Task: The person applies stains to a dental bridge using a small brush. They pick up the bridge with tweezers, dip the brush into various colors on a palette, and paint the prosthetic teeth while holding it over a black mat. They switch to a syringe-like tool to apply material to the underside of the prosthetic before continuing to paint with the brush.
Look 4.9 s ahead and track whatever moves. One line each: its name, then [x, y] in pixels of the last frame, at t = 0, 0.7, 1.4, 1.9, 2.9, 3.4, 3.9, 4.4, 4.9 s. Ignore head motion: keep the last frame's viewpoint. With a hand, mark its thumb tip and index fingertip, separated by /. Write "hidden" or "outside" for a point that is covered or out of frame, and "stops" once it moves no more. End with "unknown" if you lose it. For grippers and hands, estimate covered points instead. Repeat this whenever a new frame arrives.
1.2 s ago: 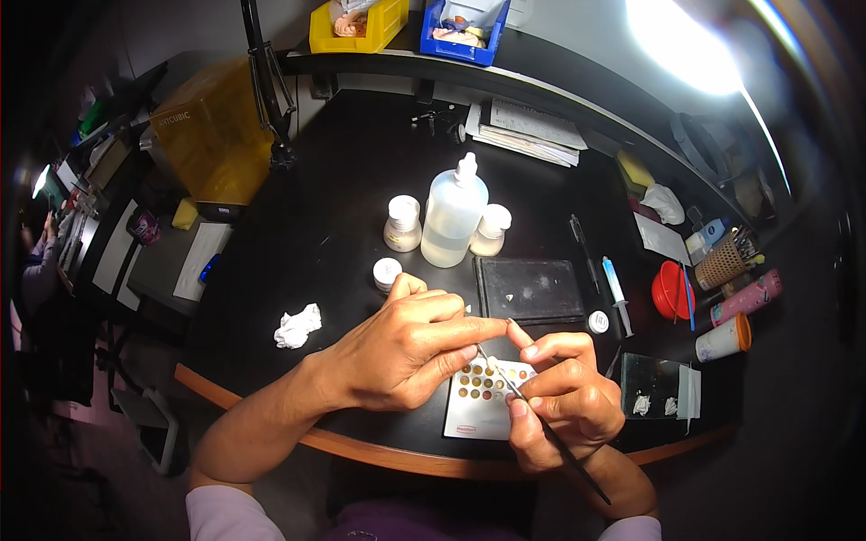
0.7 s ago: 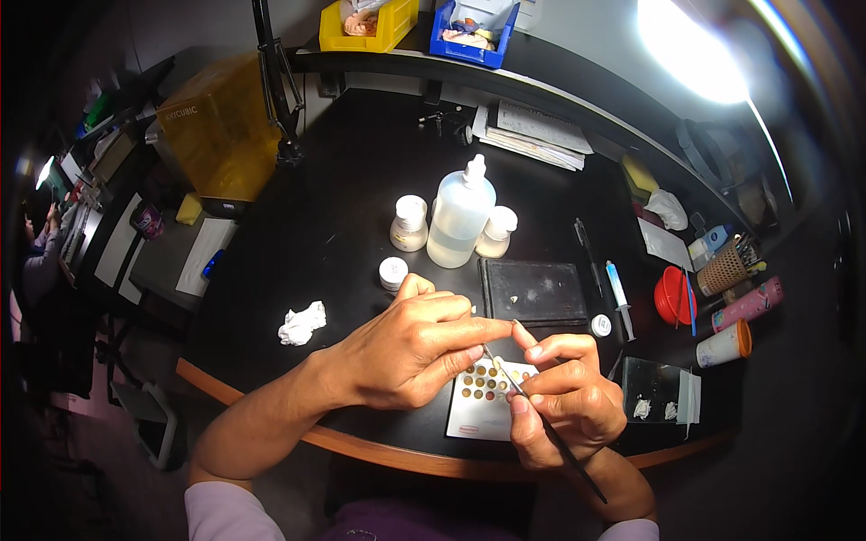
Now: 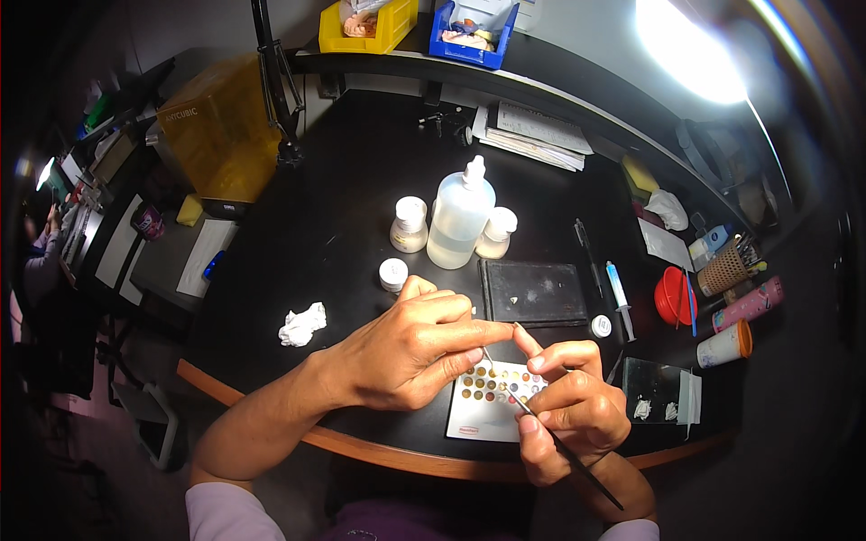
thin black paintbrush: [563, 448] [560, 438] [558, 438] [554, 441] [551, 437] [550, 435] [550, 435] [556, 445] [560, 446]
left hand: [473, 358]/[506, 334] [468, 363]/[499, 337] [466, 363]/[491, 344] [465, 365]/[495, 341] [471, 363]/[501, 340] stops

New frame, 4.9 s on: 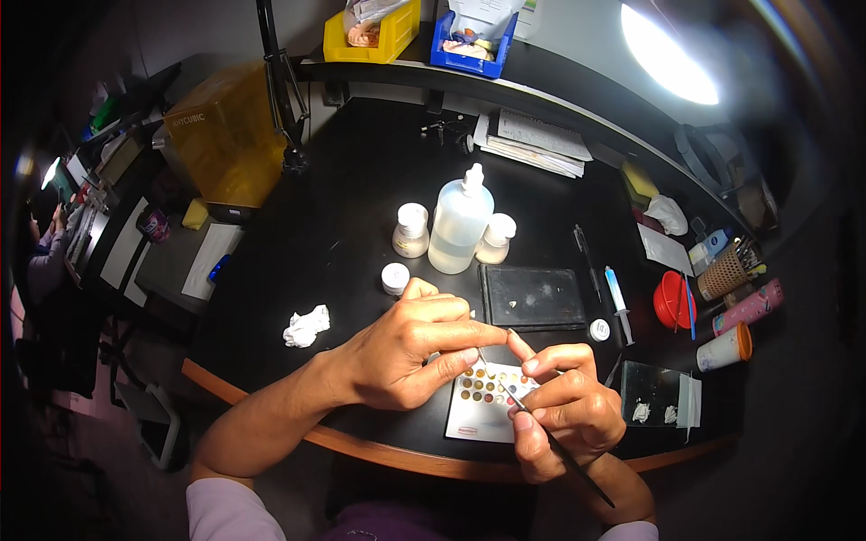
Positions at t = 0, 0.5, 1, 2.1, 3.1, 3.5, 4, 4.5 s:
thin black paintbrush: [556, 445] [549, 432] [554, 438] [576, 403] [618, 449] stops
metal tweezers: [480, 354] [480, 350] [480, 352] hidden [429, 333] [419, 331] [425, 329] [426, 332]
small ivory dental prosthetic: [491, 372] [490, 364] [491, 368] hidden [455, 336] [444, 333] [450, 331] [452, 335]
left hand: [469, 361]/[503, 340] [473, 360]/[508, 335] [470, 358]/[503, 342] [438, 321]/[463, 294] [411, 377]/[429, 335] stops
right hand: [510, 413]/[536, 416] [501, 403]/[534, 408] [514, 405]/[537, 412] [533, 368]/[551, 371] [587, 443]/[584, 440] stops

